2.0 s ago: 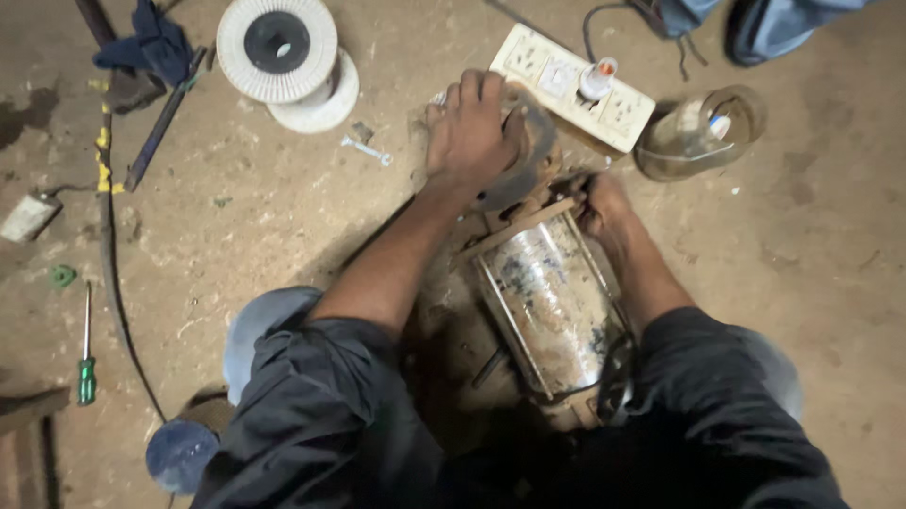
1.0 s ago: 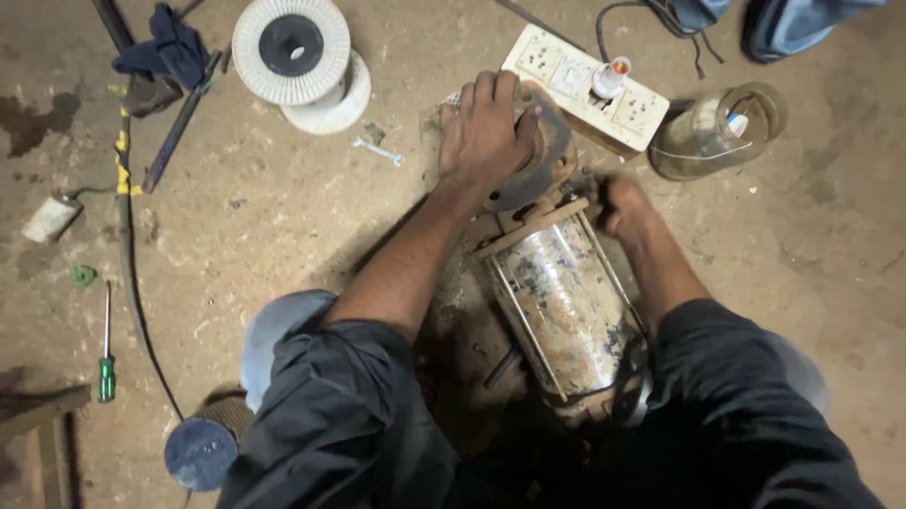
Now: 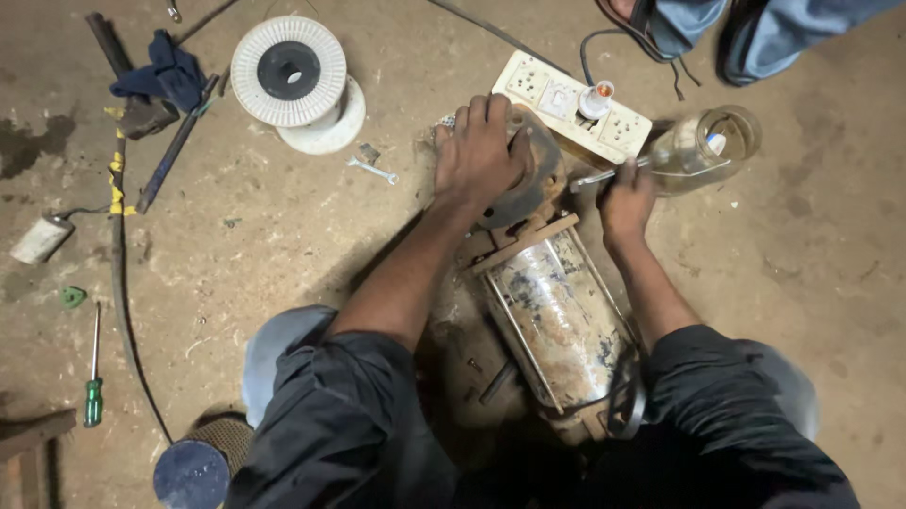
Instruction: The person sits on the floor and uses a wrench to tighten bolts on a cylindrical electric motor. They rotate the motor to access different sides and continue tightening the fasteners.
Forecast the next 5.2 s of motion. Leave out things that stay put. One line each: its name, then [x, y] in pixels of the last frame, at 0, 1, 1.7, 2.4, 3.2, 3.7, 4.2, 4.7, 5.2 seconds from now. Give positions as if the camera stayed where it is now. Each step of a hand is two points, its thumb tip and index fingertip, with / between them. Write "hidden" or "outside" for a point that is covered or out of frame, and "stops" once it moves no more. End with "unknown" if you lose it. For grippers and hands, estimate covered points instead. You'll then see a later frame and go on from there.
silver metal wrench: [612, 173] [605, 201] [592, 172] [607, 175] [608, 171] [605, 173] [590, 188] [607, 169] [592, 191]
right hand: [628, 159]/[614, 164] [610, 198]/[602, 202] [587, 173]/[587, 178] [614, 163]/[598, 171] [605, 162]/[604, 163] [610, 161]/[607, 162] [597, 173]/[579, 181] [610, 157]/[606, 156] [595, 184]/[588, 182]

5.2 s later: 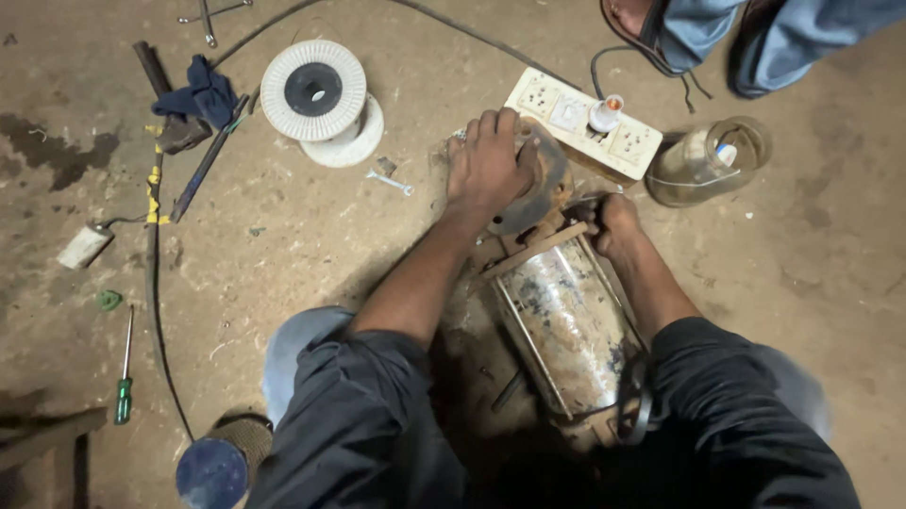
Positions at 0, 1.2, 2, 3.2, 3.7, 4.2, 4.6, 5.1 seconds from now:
silver metal wrench: [595, 202] [588, 189] [587, 193] [588, 191] [627, 184] [585, 196] [584, 200] [623, 195]
right hand: [598, 195]/[590, 194] [577, 188]/[581, 189] [579, 190]/[580, 193] [582, 190]/[582, 192] [650, 169]/[638, 171] [581, 194]/[580, 195] [580, 198]/[578, 196] [641, 187]/[614, 196]

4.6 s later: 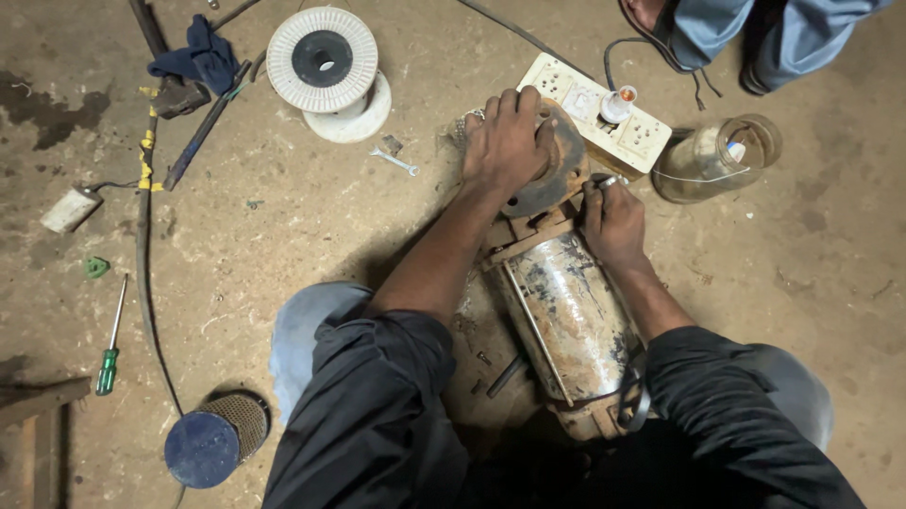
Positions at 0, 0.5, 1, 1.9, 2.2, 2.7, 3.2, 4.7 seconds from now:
silver metal wrench: [596, 188] [628, 189] [614, 176] [616, 169] [594, 199] [595, 172] [596, 172] [614, 162]
right hand: [592, 186]/[590, 183] [647, 182]/[620, 189] [609, 168]/[604, 173] [620, 157]/[601, 174] [593, 184]/[591, 194] [591, 158]/[594, 169] [589, 165]/[590, 168] [607, 150]/[616, 162]

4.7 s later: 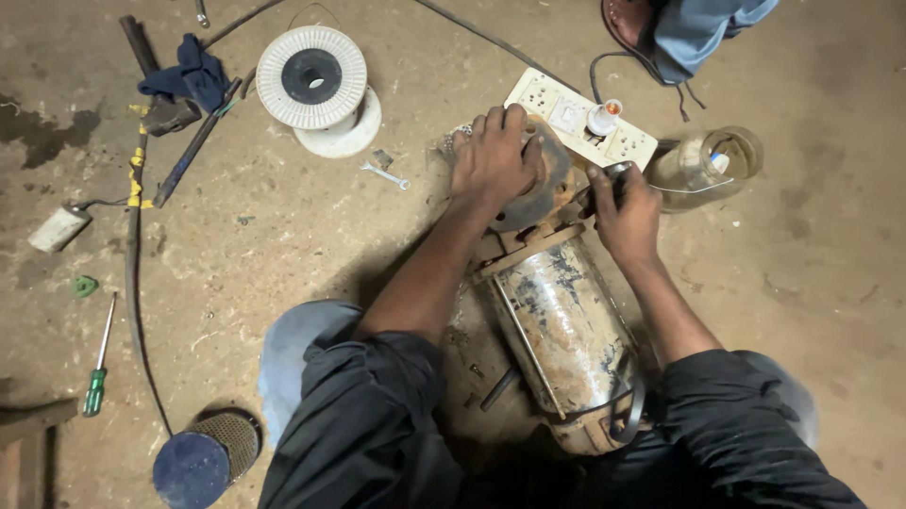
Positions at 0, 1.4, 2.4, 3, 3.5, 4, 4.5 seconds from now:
silver metal wrench: [602, 178] [594, 190] [622, 208] [596, 186] [615, 214] [596, 194] [627, 211]
right hand: [594, 168]/[603, 178] [585, 183]/[591, 191] [638, 192]/[622, 199] [590, 180]/[594, 185] [628, 193]/[621, 205] [591, 188]/[589, 194] [642, 194]/[622, 197]

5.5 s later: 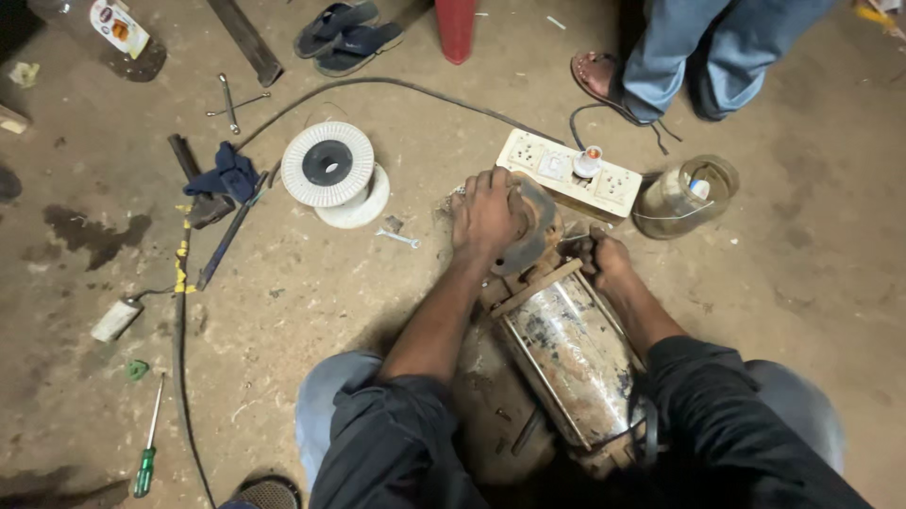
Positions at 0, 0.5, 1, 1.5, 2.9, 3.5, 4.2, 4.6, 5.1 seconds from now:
silver metal wrench: [583, 238] [602, 211] [574, 223] [584, 249] [593, 228] [599, 213] [589, 224] [597, 215] [586, 212]
right hand: [598, 228]/[587, 245] [604, 192]/[602, 206] [568, 222]/[577, 225] [579, 236]/[571, 236] [606, 211]/[591, 219] [594, 201]/[598, 215] [596, 207]/[596, 219] [580, 230]/[608, 212] [580, 229]/[594, 214]

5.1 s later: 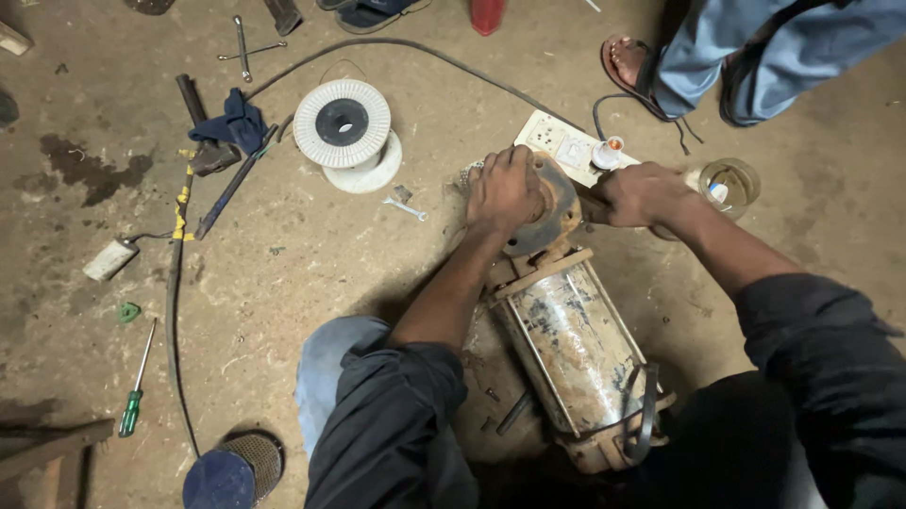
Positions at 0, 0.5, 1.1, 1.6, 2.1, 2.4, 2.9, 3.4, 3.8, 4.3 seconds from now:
silver metal wrench: [603, 201] [609, 213] [615, 227] [593, 216] [599, 215] [600, 212] [594, 216] [588, 212] [626, 223] [599, 204]
left hand: [530, 185]/[525, 157] [529, 191]/[524, 161] [520, 171]/[515, 158] [519, 180]/[514, 157] [521, 173]/[516, 159] [521, 177]/[516, 162] [520, 182]/[514, 160] [526, 172]/[513, 156] [527, 170]/[523, 158] [529, 165]/[524, 153]
right hand: [595, 218]/[609, 204] [587, 191]/[582, 180] [626, 240]/[626, 223] [587, 230]/[596, 219] [592, 232]/[598, 218] [598, 230]/[613, 215] [586, 232]/[601, 219] [574, 192]/[603, 202] [628, 226]/[650, 223] [595, 217]/[615, 202]

